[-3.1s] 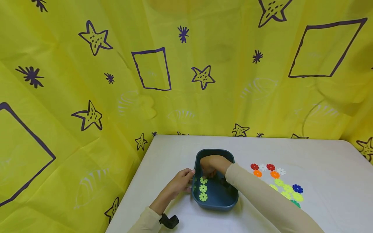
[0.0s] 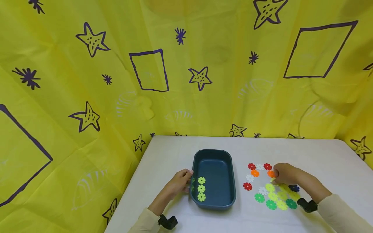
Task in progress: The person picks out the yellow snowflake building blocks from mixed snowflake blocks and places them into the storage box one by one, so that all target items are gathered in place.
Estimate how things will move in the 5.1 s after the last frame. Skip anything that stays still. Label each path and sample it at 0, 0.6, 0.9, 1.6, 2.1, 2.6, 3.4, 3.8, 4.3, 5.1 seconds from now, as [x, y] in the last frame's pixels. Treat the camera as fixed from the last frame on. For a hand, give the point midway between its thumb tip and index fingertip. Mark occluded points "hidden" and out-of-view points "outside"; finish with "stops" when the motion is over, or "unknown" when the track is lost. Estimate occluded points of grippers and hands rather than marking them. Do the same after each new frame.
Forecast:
yellow snowflake block: [275, 183] [274, 184] [273, 184] [269, 184] [268, 181] [264, 175] [240, 157] [222, 158] [213, 163] [208, 169]

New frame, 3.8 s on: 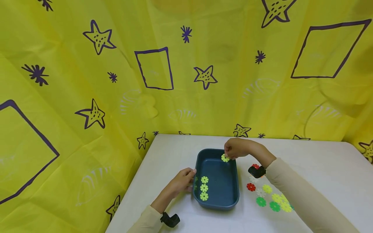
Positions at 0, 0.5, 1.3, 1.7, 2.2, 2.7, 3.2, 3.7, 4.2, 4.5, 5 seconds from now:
yellow snowflake block: [226, 158] [217, 162] [211, 168] [208, 170] [205, 173] stops
right hand: [229, 158] [221, 163] [215, 168] [213, 170] [210, 173] [210, 174] [211, 173] [225, 157] [259, 161] [271, 171] [271, 187]

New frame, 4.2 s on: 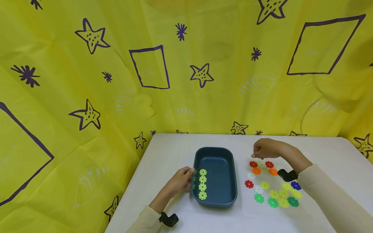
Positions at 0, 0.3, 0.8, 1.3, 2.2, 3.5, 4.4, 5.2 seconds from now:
yellow snowflake block: [265, 185] [265, 185] [264, 185] [264, 185] [265, 185] [258, 170] [224, 157] [209, 158]
right hand: [257, 158] [269, 168] [269, 184] [268, 185] [270, 183] [264, 169] [229, 156] [214, 158]

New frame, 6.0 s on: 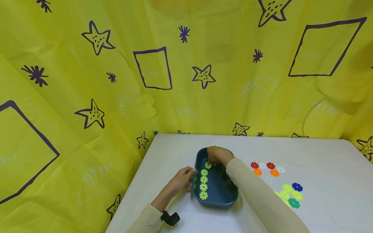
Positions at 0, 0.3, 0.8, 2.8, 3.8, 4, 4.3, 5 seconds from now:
yellow snowflake block: [277, 193] [277, 193] [277, 193] hidden [272, 189] stops

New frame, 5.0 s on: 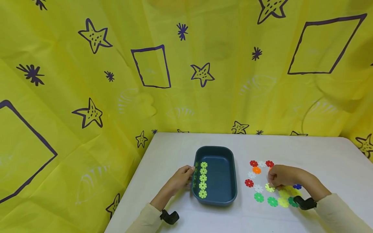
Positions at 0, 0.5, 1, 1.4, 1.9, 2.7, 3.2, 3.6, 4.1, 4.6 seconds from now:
yellow snowflake block: [270, 187] [265, 181] [253, 168] [236, 164] [224, 168] [215, 186] [213, 190] [212, 192] stops
right hand: [275, 186] [272, 180] [258, 168] [241, 164] [228, 169] [217, 184] [216, 188] [216, 190] [214, 192] [215, 184]

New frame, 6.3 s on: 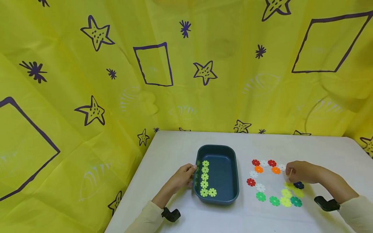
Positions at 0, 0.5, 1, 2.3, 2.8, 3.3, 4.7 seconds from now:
yellow snowflake block: [289, 185] [289, 184] [287, 183] [272, 185] [270, 185] [267, 175] [221, 169]
right hand: [291, 179] [291, 184] [290, 183] [278, 183] [276, 184] [274, 174] [226, 168]

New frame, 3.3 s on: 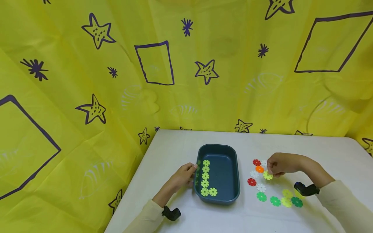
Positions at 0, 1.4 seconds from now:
yellow snowflake block: [268, 175] [222, 168]
right hand: [275, 174] [227, 168]

